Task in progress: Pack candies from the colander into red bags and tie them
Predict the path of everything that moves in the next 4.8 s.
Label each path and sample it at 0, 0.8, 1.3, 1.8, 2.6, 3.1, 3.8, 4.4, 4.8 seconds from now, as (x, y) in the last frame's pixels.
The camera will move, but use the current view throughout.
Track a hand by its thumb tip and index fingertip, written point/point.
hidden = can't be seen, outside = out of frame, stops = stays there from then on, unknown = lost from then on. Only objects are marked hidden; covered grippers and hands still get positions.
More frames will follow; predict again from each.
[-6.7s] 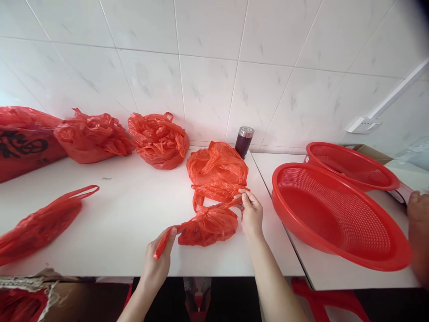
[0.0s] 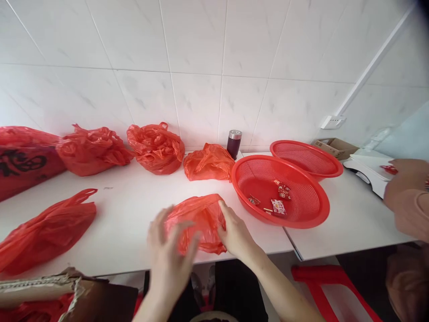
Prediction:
red plastic bag: (198, 224) (209, 240) (211, 241) (188, 226) (192, 228) (197, 223) (198, 224) (187, 230) (184, 224)
red and black candy packet: (253, 200) (253, 198) (229, 201) (216, 224) (213, 242) (211, 228) (210, 227) (208, 230) (206, 231)
red and gold candy packets: (284, 191) (284, 191) (284, 191) (284, 191) (284, 191) (282, 190) (280, 190) (185, 221) (187, 223)
left hand: (193, 229)/(189, 223) (167, 241)/(180, 225) (182, 229)/(186, 215) (165, 220)/(177, 198) (171, 209)/(174, 191) (170, 209)/(170, 191) (170, 216)/(168, 194) (169, 220)/(176, 198) (159, 222)/(156, 206)
right hand: (222, 228)/(217, 198) (252, 197)/(241, 186) (227, 210)/(223, 204) (220, 230)/(214, 220) (228, 246)/(203, 233) unknown

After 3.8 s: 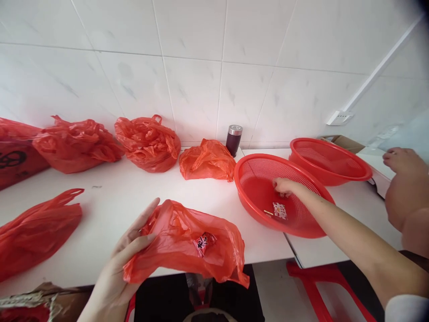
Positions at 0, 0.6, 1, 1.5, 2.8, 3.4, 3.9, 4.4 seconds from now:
red plastic bag: (188, 243) (177, 249) (175, 239) (178, 237) (169, 245) (182, 245) (185, 241) (183, 238)
red and black candy packet: (203, 242) (201, 243) (200, 244) (200, 243) (197, 249) hidden hidden hidden
red and gold candy packets: (282, 192) (175, 233) (176, 239) (180, 236) (171, 248) (169, 246) (170, 246) hidden
white and red candy packet: (280, 210) (280, 210) (280, 210) (269, 212) hidden (190, 245) (193, 246) hidden
left hand: (156, 232)/(155, 202) (154, 237)/(165, 206) (144, 236)/(142, 214) (139, 242)/(133, 225) (136, 245)/(130, 240) (140, 247)/(138, 248) (139, 243)/(136, 243) (102, 240)/(98, 230)
right hand: (274, 188)/(273, 188) (182, 238)/(169, 228) (193, 220)/(178, 218) (270, 220)/(263, 207) (198, 236)/(168, 227) (240, 262)/(237, 266) (234, 251)/(236, 256) (246, 169)/(242, 163)

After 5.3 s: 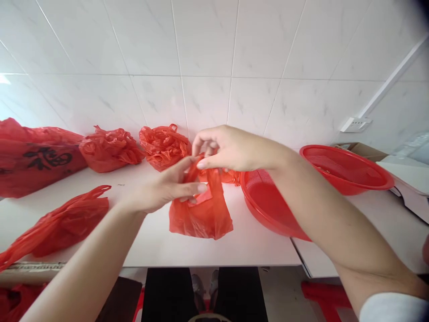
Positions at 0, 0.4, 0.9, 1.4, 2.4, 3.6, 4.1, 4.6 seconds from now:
red plastic bag: (200, 207) (202, 215) (196, 212) (204, 215) (214, 225) (210, 215) stops
red plastic colander: (275, 202) (275, 202) (283, 207) (286, 184) stops
left hand: (207, 187)/(209, 166) (206, 173)/(195, 192) (187, 179)/(190, 189) (209, 182)/(202, 199) (210, 194)/(220, 190) (196, 197)/(197, 202) (194, 198)/(194, 202) (184, 202)/(185, 205)
right hand: (201, 167)/(197, 160) (210, 185)/(210, 182) (265, 252)/(248, 239) (233, 202)/(232, 187) (219, 190)/(220, 199) (225, 201)/(227, 201) (227, 203)/(227, 204) (233, 198)/(238, 207)

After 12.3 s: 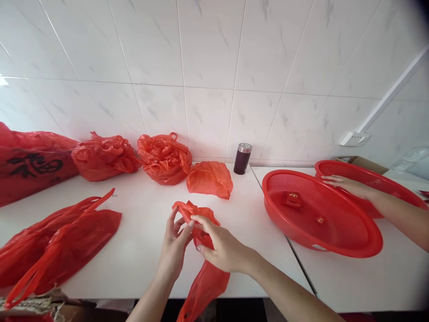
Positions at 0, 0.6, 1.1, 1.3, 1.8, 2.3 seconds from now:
red plastic bag: (204, 259) (202, 256) (193, 254) (191, 245) (210, 231) (210, 251)
left hand: (191, 221)/(180, 206) (195, 236)/(193, 230) (185, 231)/(183, 225) (191, 235)/(190, 228) (166, 243)/(160, 237) (183, 228)/(188, 225)
right hand: (201, 246)/(192, 217) (201, 241)/(203, 242) (221, 221)/(220, 227) (202, 241)/(204, 236) (245, 207)/(247, 208) (241, 214)/(236, 205)

